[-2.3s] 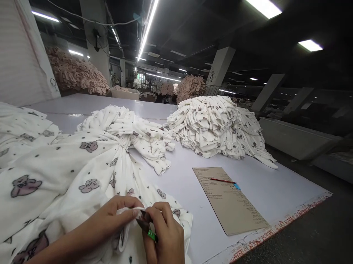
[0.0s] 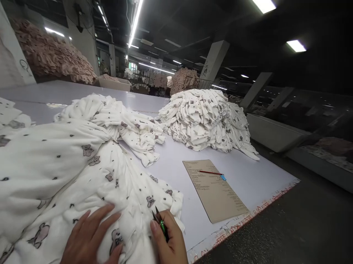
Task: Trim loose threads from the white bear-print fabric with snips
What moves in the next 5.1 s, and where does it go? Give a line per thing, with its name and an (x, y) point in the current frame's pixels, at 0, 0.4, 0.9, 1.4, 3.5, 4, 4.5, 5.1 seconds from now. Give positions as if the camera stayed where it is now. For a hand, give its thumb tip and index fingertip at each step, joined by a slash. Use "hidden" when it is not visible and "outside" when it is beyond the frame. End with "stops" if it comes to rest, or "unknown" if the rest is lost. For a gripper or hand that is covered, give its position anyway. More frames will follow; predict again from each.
green thread snips: (162, 224) (178, 226) (162, 220) (132, 207) (150, 216) (136, 219) (119, 224) (119, 206)
white bear-print fabric garment: (121, 231) (121, 231) (103, 226) (79, 219) (47, 224) (92, 235) (50, 227) (73, 221)
left hand: (120, 234)/(124, 215) (122, 209)/(120, 190) unknown
right hand: (153, 219)/(155, 231) (169, 219)/(170, 230) (152, 219)/(150, 225) (116, 198)/(116, 204) (138, 210)/(140, 219) unknown

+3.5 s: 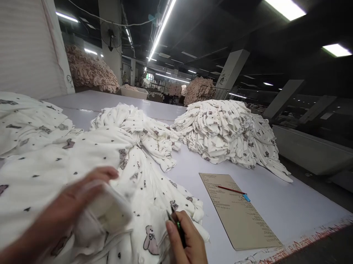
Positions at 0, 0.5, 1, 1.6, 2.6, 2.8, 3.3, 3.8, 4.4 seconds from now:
green thread snips: (178, 228) (166, 229) (153, 230) (151, 213) (149, 213) (154, 214) (142, 221) (146, 222) (142, 222)
white bear-print fabric garment: (102, 219) (124, 237) (107, 221) (116, 220) (123, 229) (124, 228) (120, 229) (121, 230) (119, 232)
left hand: (100, 173)/(106, 181) (121, 230)/(125, 222) (124, 190)/(121, 197) (121, 210)/(126, 192) (136, 207)/(136, 210) (135, 204)/(133, 208) (134, 203)/(132, 207) (131, 202)/(132, 203) (134, 210)/(132, 220)

